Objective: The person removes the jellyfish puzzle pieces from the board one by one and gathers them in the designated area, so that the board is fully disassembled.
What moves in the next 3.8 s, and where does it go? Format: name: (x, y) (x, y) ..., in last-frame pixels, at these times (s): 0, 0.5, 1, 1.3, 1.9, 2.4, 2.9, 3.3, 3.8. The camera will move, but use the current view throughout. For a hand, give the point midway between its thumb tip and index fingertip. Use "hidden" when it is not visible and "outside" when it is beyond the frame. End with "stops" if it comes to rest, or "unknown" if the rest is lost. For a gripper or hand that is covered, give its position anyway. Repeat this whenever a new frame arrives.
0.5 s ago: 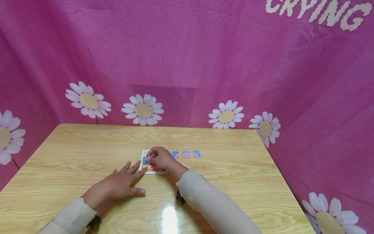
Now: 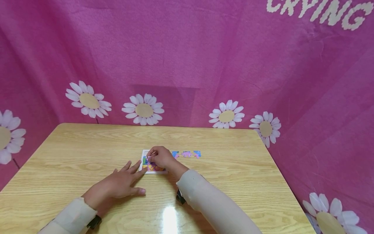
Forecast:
green and pink puzzle piece: (147, 160) (148, 159) (149, 159) (150, 159) (157, 159) (165, 160) (173, 162) (176, 164) (176, 164)
right hand: (152, 156) (152, 156) (154, 155) (156, 155) (161, 155) (169, 157) (177, 158) (180, 160) (180, 161)

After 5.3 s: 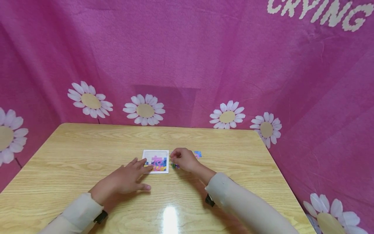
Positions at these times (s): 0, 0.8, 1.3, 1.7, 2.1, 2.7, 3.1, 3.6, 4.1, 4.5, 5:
pink jellyfish puzzle piece: (157, 161) (157, 161) (156, 161) (155, 161) (156, 161) (155, 161) (157, 160) (163, 159) (172, 159) (181, 159) (188, 162)
right hand: (174, 157) (162, 159) (162, 159) (162, 159) (162, 158) (161, 157) (162, 156) (168, 155) (176, 155) (185, 156) (193, 159)

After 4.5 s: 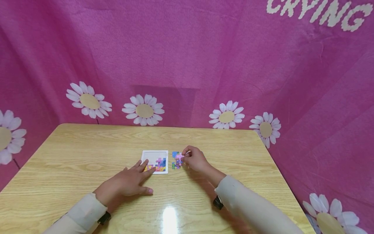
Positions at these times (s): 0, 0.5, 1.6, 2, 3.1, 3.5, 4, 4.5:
pink jellyfish puzzle piece: (180, 159) (188, 163) stops
right hand: (185, 156) (192, 159) (188, 158) (178, 157) (167, 160) (165, 158) (165, 156) (171, 156)

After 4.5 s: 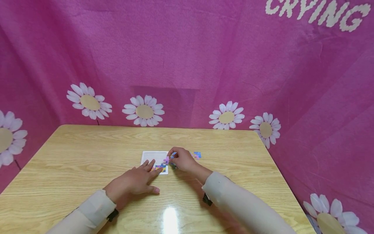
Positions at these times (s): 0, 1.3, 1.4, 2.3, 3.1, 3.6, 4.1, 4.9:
blue and pink puzzle piece: (169, 161) (197, 162) (198, 162) (198, 165) stops
right hand: (172, 157) (197, 158) (199, 158) (199, 161) (200, 161) (199, 160) (197, 158) (175, 156)

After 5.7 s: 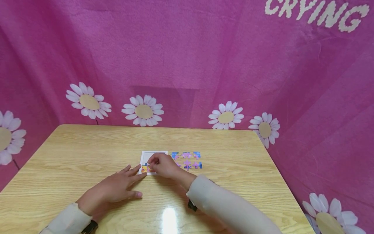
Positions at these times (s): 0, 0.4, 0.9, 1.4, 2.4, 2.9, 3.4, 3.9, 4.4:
yellow corner puzzle piece with blue tab: (146, 168) (146, 168) (146, 168) (145, 168) (146, 167) (149, 165) (157, 169) (168, 174) (177, 178)
right hand: (154, 164) (152, 165) (153, 167) (152, 166) (152, 162) (154, 160) (161, 164) (172, 167) (180, 172)

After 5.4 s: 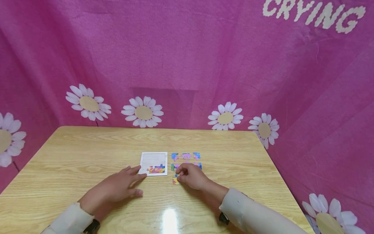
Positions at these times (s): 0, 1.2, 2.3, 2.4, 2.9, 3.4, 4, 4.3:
right hand: (180, 174) (162, 167) (160, 168) (160, 168) (160, 167) stops

